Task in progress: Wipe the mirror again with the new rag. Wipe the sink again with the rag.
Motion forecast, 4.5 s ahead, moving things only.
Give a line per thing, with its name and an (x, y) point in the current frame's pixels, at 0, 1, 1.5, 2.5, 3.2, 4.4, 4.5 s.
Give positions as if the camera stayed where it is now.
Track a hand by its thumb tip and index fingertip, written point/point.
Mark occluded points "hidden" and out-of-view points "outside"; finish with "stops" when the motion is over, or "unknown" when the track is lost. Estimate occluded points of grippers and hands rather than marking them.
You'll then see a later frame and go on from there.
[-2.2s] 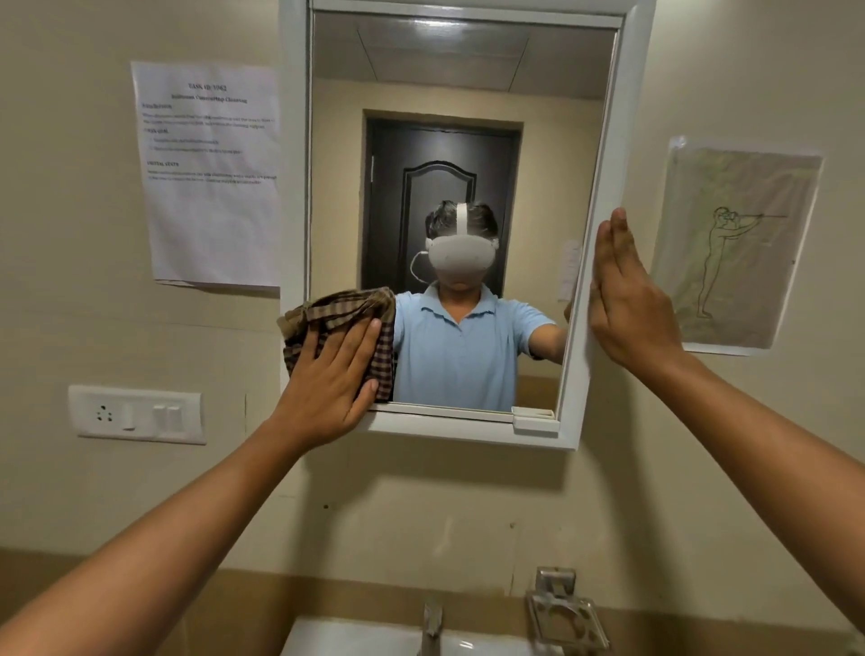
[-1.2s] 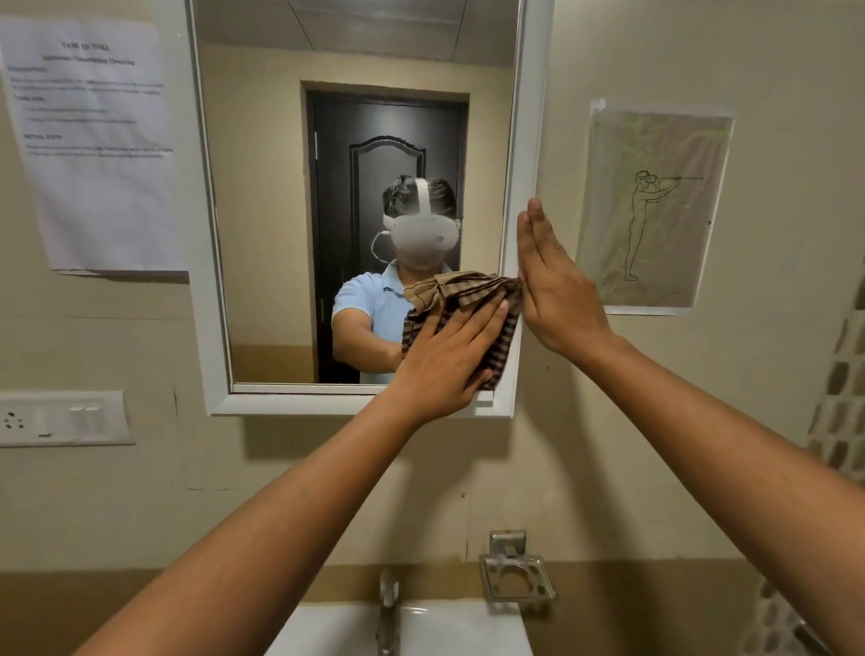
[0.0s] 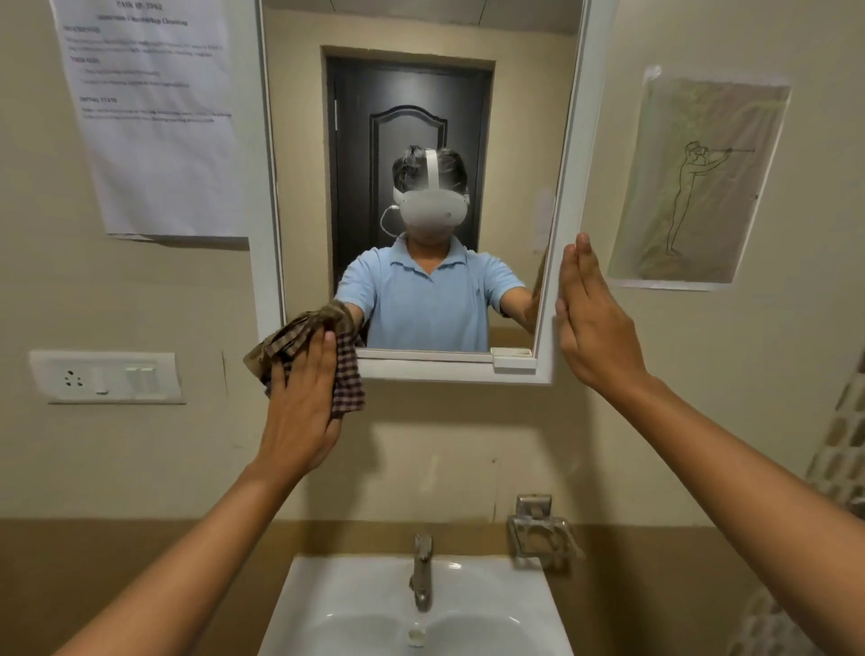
brown checkered rag: (311, 357) outside (304, 572) (385, 586) (320, 581) (437, 621) (448, 607)
left hand: (336, 397)/(325, 333) (280, 633)/(307, 630) (304, 545)/(310, 552) (428, 615)/(406, 576) (354, 598)/(337, 562) outside/(456, 614) (479, 639)/(462, 593)
right hand: (563, 300)/(573, 244) outside/(467, 652) (457, 604)/(456, 567) (468, 597)/(469, 574) (466, 598)/(469, 578) (530, 624)/(521, 579) (540, 627)/(527, 579)

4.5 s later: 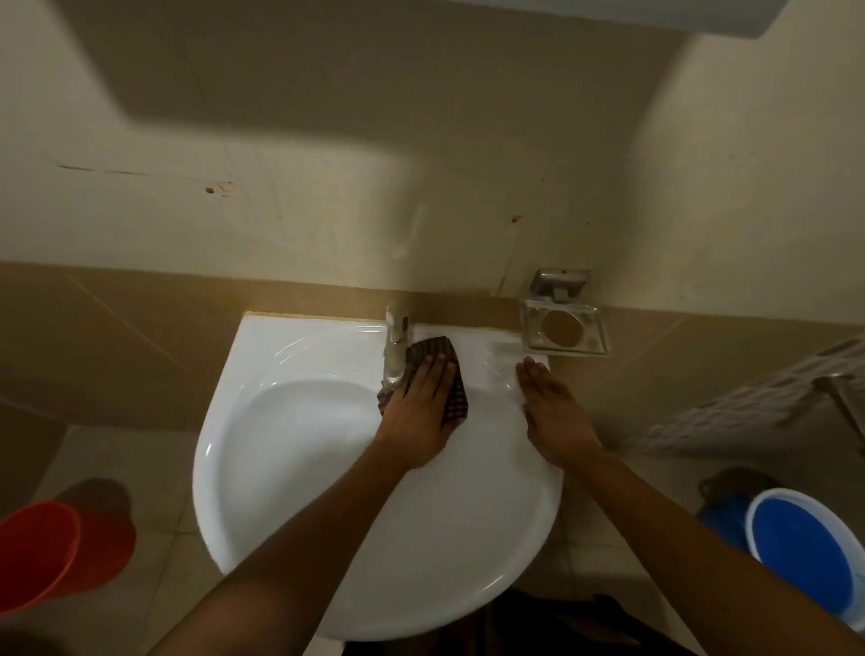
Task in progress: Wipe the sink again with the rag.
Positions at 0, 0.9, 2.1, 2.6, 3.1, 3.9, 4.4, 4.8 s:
brown checkered rag: (427, 380) (528, 390) (327, 608) (371, 611) (239, 546) (271, 472) (392, 521) (457, 487)
left hand: (459, 414)/(446, 365) (572, 411)/(547, 365) outside/(364, 582) (408, 652)/(412, 582) (274, 600)/(266, 546) (302, 513)/(306, 461) (437, 539)/(415, 495) (488, 471)/(472, 462)
right hand: (530, 406)/(527, 359) (567, 427)/(553, 430) (504, 586)/(510, 540) (490, 592)/(502, 541) (453, 584)/(471, 514) (460, 516)/(491, 474) (517, 485)/(524, 445) (542, 480)/(538, 440)

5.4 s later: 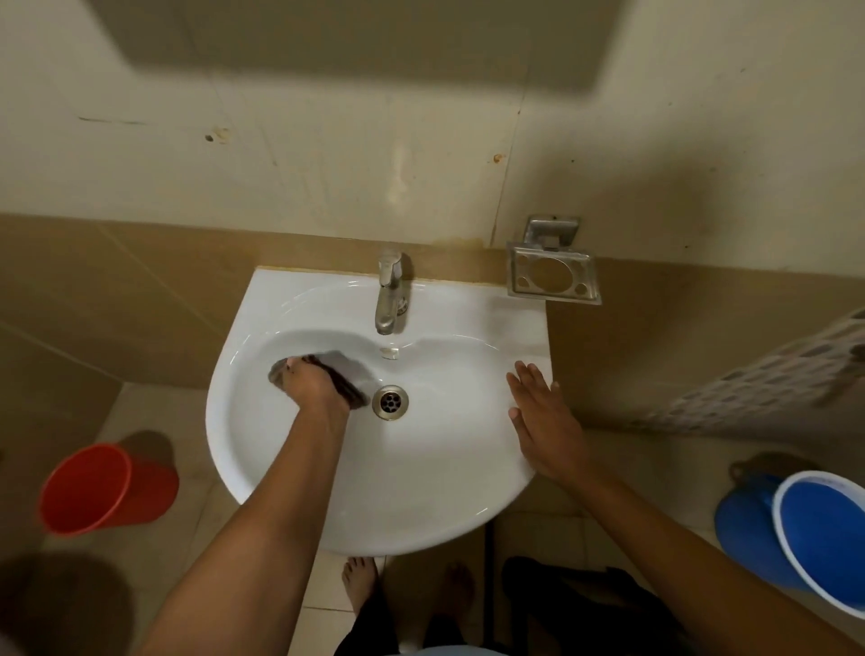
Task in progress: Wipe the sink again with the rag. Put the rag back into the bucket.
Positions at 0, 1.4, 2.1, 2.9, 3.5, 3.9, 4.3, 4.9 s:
brown checkered rag: (319, 380) (404, 395) (397, 430) (394, 436) (373, 459) (406, 485) (547, 566) outside
left hand: (296, 356)/(311, 351) (394, 438)/(428, 399) (394, 425)/(415, 408) (366, 429)/(367, 428) (344, 455)/(358, 438) (377, 442)/(394, 440) (522, 531)/(551, 514) outside
right hand: (515, 404)/(512, 370) (522, 412)/(518, 376) (506, 417)/(502, 381) (401, 426)/(393, 418) (397, 469)/(373, 455) (455, 510)/(410, 471) (587, 591)/(602, 529) outside

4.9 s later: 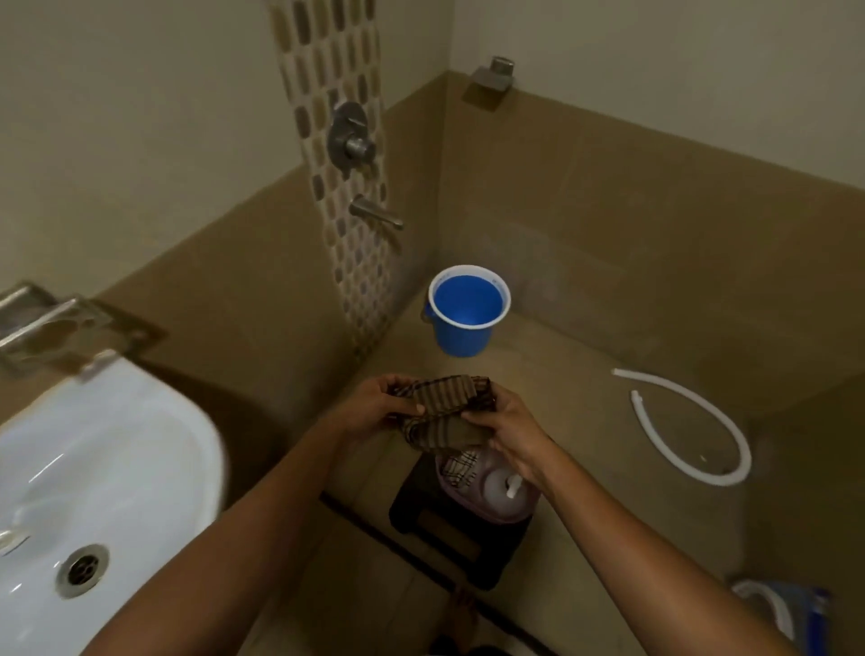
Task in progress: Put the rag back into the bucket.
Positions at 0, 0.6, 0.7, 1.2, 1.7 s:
brown checkered rag: (445, 411) (488, 415) (485, 412) (473, 435) (464, 447)
left hand: (419, 416)/(426, 394) (488, 434)/(491, 413) (485, 433)/(488, 413) (465, 451)/(466, 437) (436, 453)/(441, 450)
right hand: (460, 419)/(456, 393) (523, 410)/(523, 421) (510, 412)/(510, 419) (473, 439)/(481, 439) (469, 453)/(475, 454)

